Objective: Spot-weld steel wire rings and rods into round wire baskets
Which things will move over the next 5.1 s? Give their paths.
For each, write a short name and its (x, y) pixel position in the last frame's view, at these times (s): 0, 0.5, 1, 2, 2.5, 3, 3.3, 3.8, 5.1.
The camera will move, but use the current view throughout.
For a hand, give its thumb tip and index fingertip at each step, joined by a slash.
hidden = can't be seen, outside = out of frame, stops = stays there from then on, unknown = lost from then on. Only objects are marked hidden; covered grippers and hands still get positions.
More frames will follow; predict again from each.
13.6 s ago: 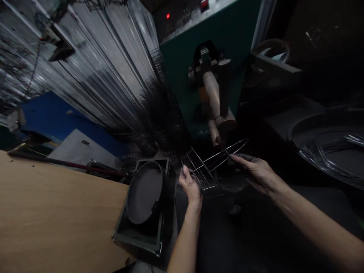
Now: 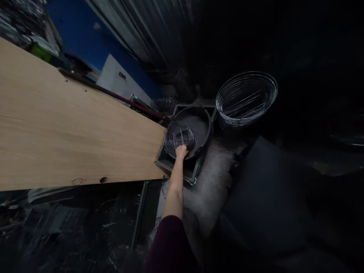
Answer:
round wire basket frame: hidden (186, 140) (268, 140) (362, 189) (361, 186) outside outside outside outside

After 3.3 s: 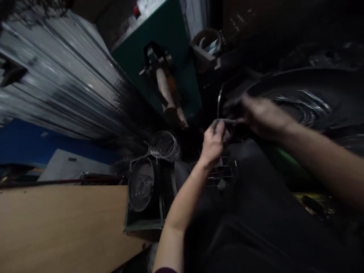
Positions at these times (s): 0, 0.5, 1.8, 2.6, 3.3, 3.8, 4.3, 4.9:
round wire basket frame: (217, 172) (217, 172) (199, 144) (193, 137) (193, 139) (192, 144) stops
curved steel wire handle: (220, 99) (203, 129) (187, 127) hidden hidden hidden hidden hidden
curved steel wire handle: hidden hidden hidden hidden hidden hidden (292, 113) (238, 105)
left hand: (227, 120)/(238, 124) (206, 137)/(212, 139) (189, 146)/(175, 135) (186, 140)/(167, 125) (185, 139)/(168, 125) (176, 157)/(162, 145) (199, 163)/(197, 154) (246, 100)/(252, 109)
right hand: (239, 99)/(228, 114) (198, 152)/(201, 152) (180, 123)/(181, 122) (175, 121)/(184, 119) (177, 121)/(181, 120) unknown

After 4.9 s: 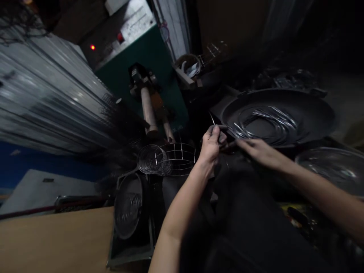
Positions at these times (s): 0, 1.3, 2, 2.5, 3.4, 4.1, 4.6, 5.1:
round wire basket frame: (179, 159) (178, 157) (177, 157) (179, 160) (208, 208) (197, 200) (200, 193) (197, 196)
curved steel wire handle: hidden hidden hidden hidden (182, 159) (177, 160) (179, 161) (175, 165)
curved steel wire handle: (215, 124) (170, 147) (170, 148) (173, 137) (218, 177) (183, 163) stops
right hand: (226, 134)/(232, 143) (163, 135)/(168, 136) (160, 136)/(169, 137) (171, 125)/(171, 127) (203, 164)/(205, 164) (189, 155)/(187, 154) unknown

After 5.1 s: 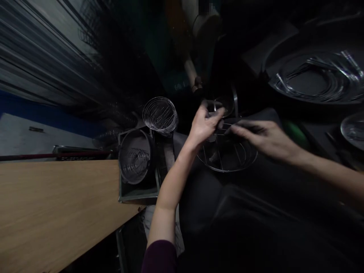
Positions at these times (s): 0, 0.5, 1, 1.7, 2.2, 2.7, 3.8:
round wire basket frame: (226, 149) (222, 151) (220, 132) (207, 102) (208, 101) (207, 101) (203, 101)
curved steel wire handle: (216, 106) (244, 101) (216, 82) (207, 76) hidden hidden hidden
curved steel wire handle: (235, 99) (249, 103) (222, 81) (216, 62) hidden hidden hidden
left hand: (227, 104)/(217, 107) (219, 165)/(223, 148) (215, 144)/(208, 123) (208, 109)/(191, 91) (205, 107)/(187, 89) (202, 103)/(185, 87) (190, 105)/(179, 95)
right hand: (234, 127)/(231, 131) (231, 142)/(230, 144) (209, 111)/(215, 109) (197, 70)/(206, 67) (194, 70)/(204, 68) (203, 62)/(209, 63) (189, 63)/(201, 64)

